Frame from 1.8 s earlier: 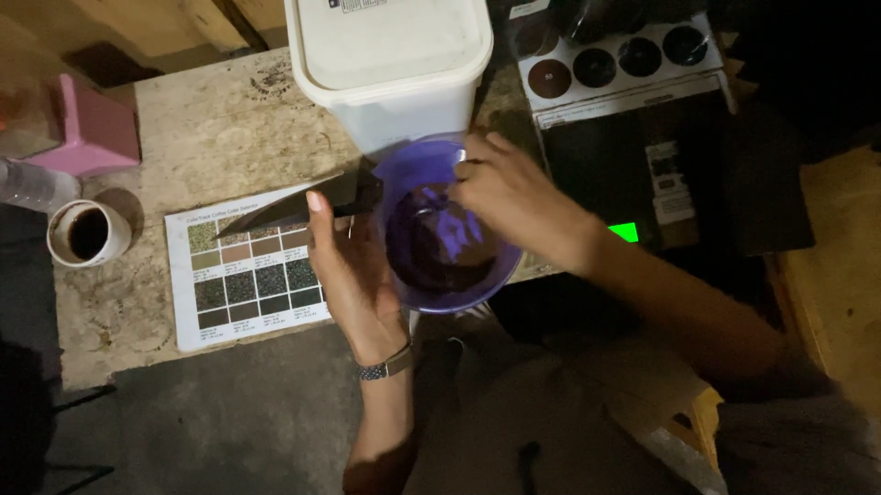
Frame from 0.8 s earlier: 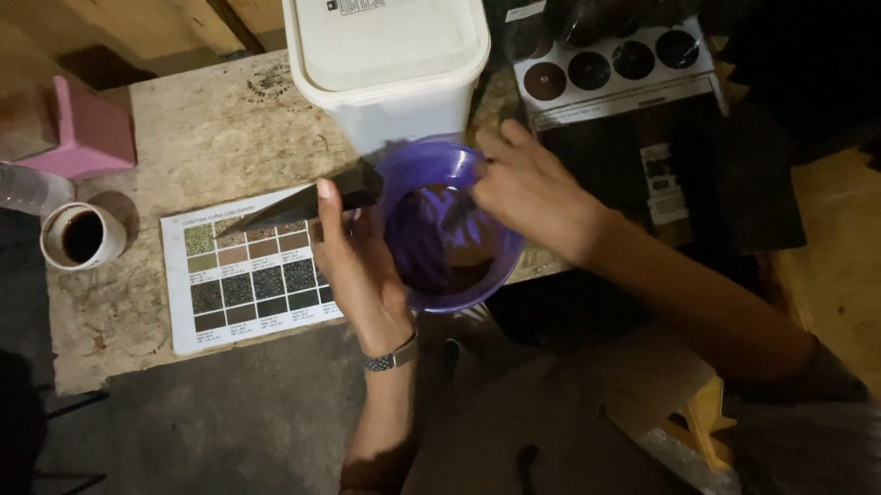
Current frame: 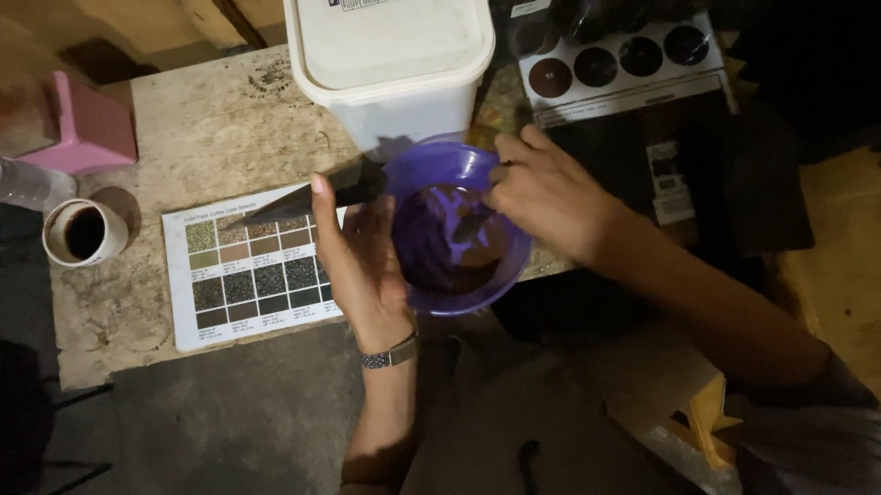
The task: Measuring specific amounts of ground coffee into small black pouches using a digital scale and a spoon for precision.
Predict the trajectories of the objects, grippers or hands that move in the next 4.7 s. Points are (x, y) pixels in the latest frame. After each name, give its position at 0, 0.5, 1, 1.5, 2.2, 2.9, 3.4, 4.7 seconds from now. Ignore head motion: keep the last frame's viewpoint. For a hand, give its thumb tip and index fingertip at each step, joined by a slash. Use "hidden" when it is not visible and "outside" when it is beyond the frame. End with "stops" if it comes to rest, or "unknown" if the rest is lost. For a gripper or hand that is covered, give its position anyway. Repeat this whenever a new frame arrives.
small black pouch: (319, 197) (318, 194) (325, 194) (323, 192) (319, 191) (303, 197) (307, 207) (351, 195)
black spoon: (474, 220) (473, 223) (475, 220) (475, 224) (477, 224) (488, 196) (466, 252) (508, 178)
left hand: (318, 182)/(344, 186) (314, 158)/(343, 163) (302, 170)/(339, 178) (289, 165)/(337, 174) (300, 161)/(343, 174) (292, 209)/(317, 178) (300, 207)/(315, 196) (354, 198)/(380, 170)
right hand: (486, 209)/(515, 209) (486, 215)/(519, 213) (481, 223)/(520, 219) (480, 217)/(520, 215) (480, 219)/(523, 218) (510, 213)/(515, 215) (481, 250)/(486, 263) (556, 186)/(550, 156)

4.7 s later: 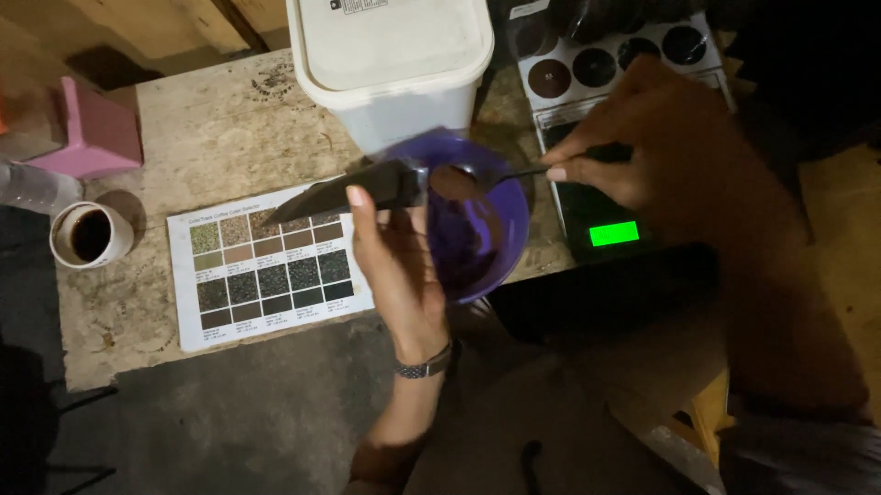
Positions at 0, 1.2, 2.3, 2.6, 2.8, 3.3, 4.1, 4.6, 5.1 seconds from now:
small black pouch: (351, 193) (436, 216) (572, 115) (634, 129) (627, 144) (617, 151) stops
black spoon: (507, 175) (535, 144) (441, 220) (441, 220) (441, 220) (441, 220) (441, 220) (441, 220) (443, 208)
purple plastic bowl: (452, 220) (452, 220) (452, 220) (452, 220) (462, 218) (464, 217) (467, 206) (470, 205) (471, 217)
left hand: (353, 194)/(379, 167) (388, 219)/(463, 201) (373, 234)/(380, 209) (356, 231)/(317, 212) (386, 231)/(351, 211) (378, 224)/(358, 212) (388, 214)/(367, 201) (395, 212)/(375, 200) (406, 228)/(383, 211)
right hand: (553, 181)/(546, 151) (560, 158)/(576, 147) (692, 94)/(697, 79) (721, 109)/(730, 87) (704, 129)/(709, 104) (737, 122)/(739, 114) (720, 251)/(723, 233) (616, 247)/(616, 230) (469, 227)/(469, 228)

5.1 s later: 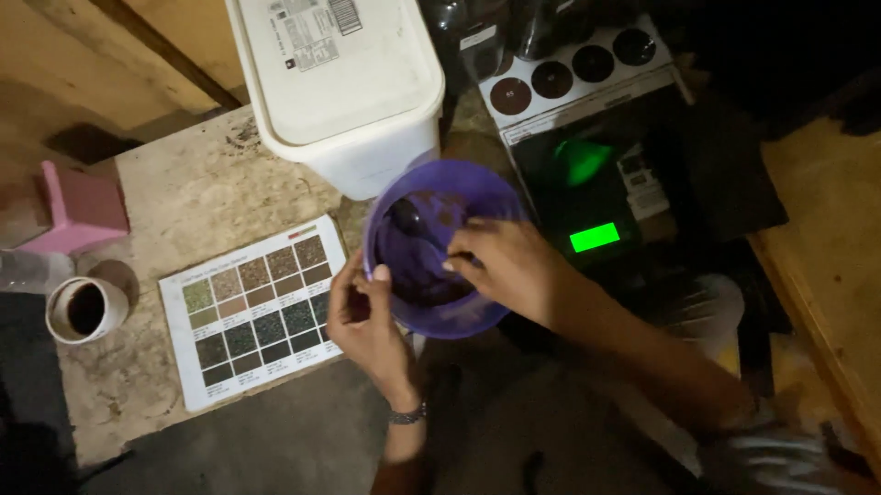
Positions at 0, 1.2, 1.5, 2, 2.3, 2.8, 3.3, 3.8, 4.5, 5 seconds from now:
black spoon: (427, 237) (459, 249) (445, 198) hidden hidden hidden (452, 185) stops
purple plastic bowl: (447, 249) (418, 237) stops
white container lid: (335, 62) (335, 62) (335, 62) (335, 62) (335, 62) (333, 30) outside outside outside outside
metal scoop: hidden hidden hidden hidden hidden hidden (376, 114) (376, 114) (355, 119) (335, 71)
left hand: (386, 269)/(362, 254) (346, 247)/(332, 239) (341, 247)/(326, 237) (342, 247)/(312, 236) (319, 178)/(265, 153) (365, 152)/(352, 137) (286, 64)/(277, 61) outside (161, 23)/(138, 33) (137, 16)/(123, 29)
right hand: (449, 257)/(449, 258) (460, 234)/(472, 232) (446, 202)/(457, 212) (428, 171)/(453, 191) (428, 180)/(452, 193) (430, 190)/(443, 187) (438, 123)/(447, 100) (416, 114)/(418, 105) (383, 113)/(408, 104) (355, 48)/(387, 57)

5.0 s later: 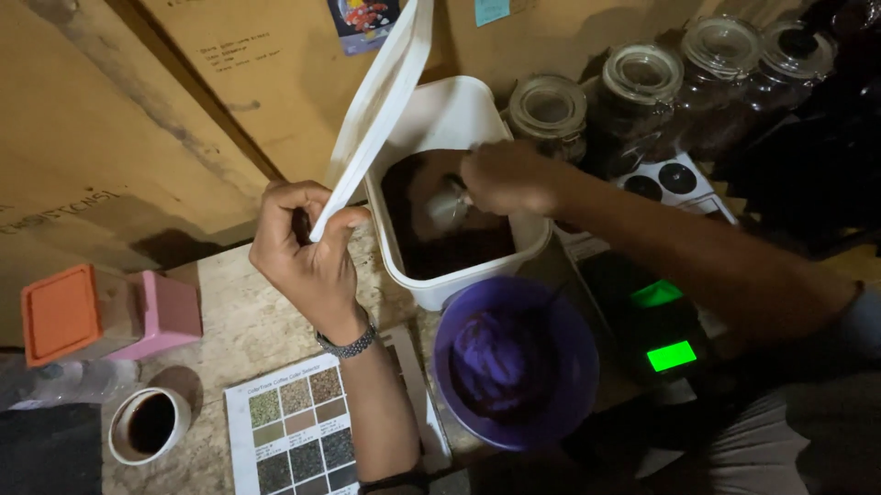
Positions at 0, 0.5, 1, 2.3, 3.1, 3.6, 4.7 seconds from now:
white container lid: (377, 110) (381, 110) (392, 114) (394, 114) (385, 121) (387, 124) (385, 140)
metal scoop: (446, 206) (431, 142) (477, 200) (452, 207) (444, 204) (454, 185) (531, 340)
left hand: (365, 197)/(332, 198) (366, 205)/(335, 206) (374, 201)/(343, 206) (378, 196)/(347, 208) (368, 195)/(341, 207) (377, 196)/(346, 208) (382, 195)/(355, 206)
right hand: (465, 188)/(489, 194) (474, 140)/(477, 147) (488, 151)/(489, 162) (455, 187)/(476, 162) (454, 159)/(483, 154) (483, 146)/(490, 148) (572, 292)/(529, 270)

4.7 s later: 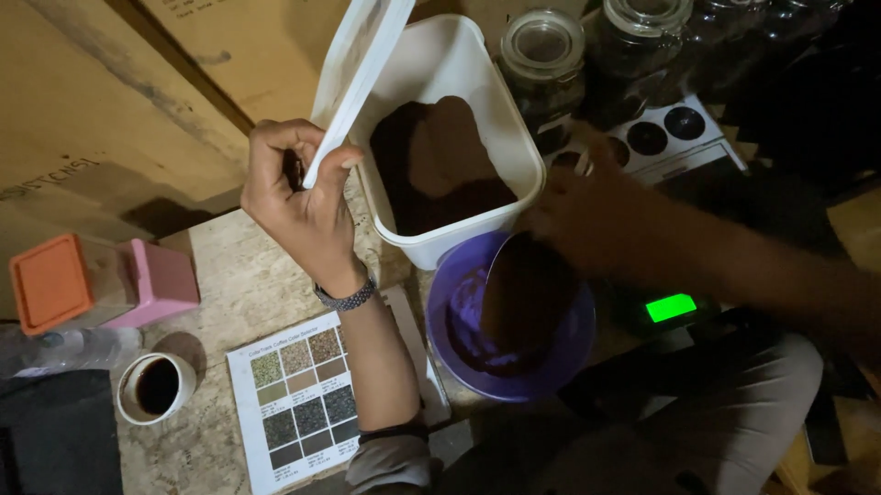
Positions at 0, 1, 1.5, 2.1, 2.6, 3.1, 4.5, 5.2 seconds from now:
white container lid: (358, 76) (364, 75) (359, 83) (371, 42) (372, 44) (376, 40) (374, 65) (378, 85)
metal scoop: (526, 289) (506, 304) (517, 267) (435, 111) (438, 155) (447, 181) (476, 130) (531, 280)
left hand: (352, 132)/(325, 148) (363, 132)/(327, 140) (359, 130)/(329, 144) (363, 136)/(329, 153) (365, 135)/(330, 139) (369, 134)/(334, 141) (368, 130)/(337, 152) (379, 134)/(346, 144)
right hand: (569, 238)/(524, 218) (539, 295)/(537, 296) (581, 250)/(567, 230) (403, 147)/(463, 99) (440, 133)/(460, 138) (434, 166)/(451, 151) (501, 55)/(526, 75) (579, 225)/(522, 228)

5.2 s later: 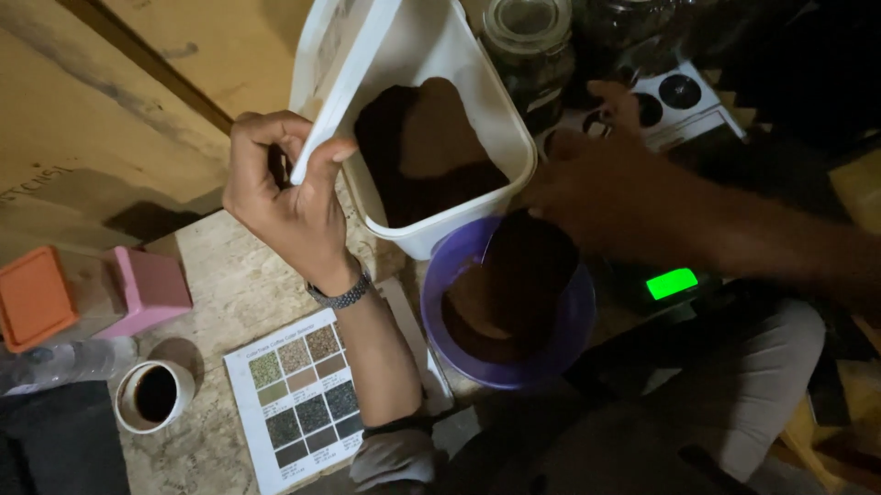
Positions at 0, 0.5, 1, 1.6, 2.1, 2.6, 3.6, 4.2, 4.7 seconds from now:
small black pouch: (661, 218) (661, 218) (661, 218) (661, 218) (661, 218) (661, 218) (705, 208) (693, 213) (691, 220)
white container lid: (341, 71) (337, 85) (341, 81) (347, 67) (361, 41) (399, 30) (491, 99) (526, 114) (526, 114)
metal scoop: (523, 268) (491, 272) (508, 286) (462, 117) (436, 136) (478, 163) hidden hidden hidden
left hand: (346, 125)/(313, 138) (346, 118)/(317, 135) (351, 124)/(321, 134) (349, 129)/(317, 144) (354, 113)/(327, 140) (399, 121)/(358, 132) (501, 211)/(471, 207) (545, 247)/(516, 219) (700, 291)/(699, 287)
right hand: (570, 208)/(511, 215) (517, 250)/(498, 245) (595, 313)/(557, 275) (515, 67)/(510, 48) (462, 143)/(448, 126) (495, 141)/(503, 145) (822, 221)/(803, 205) (783, 217)/(793, 191) (789, 213)/(798, 203)

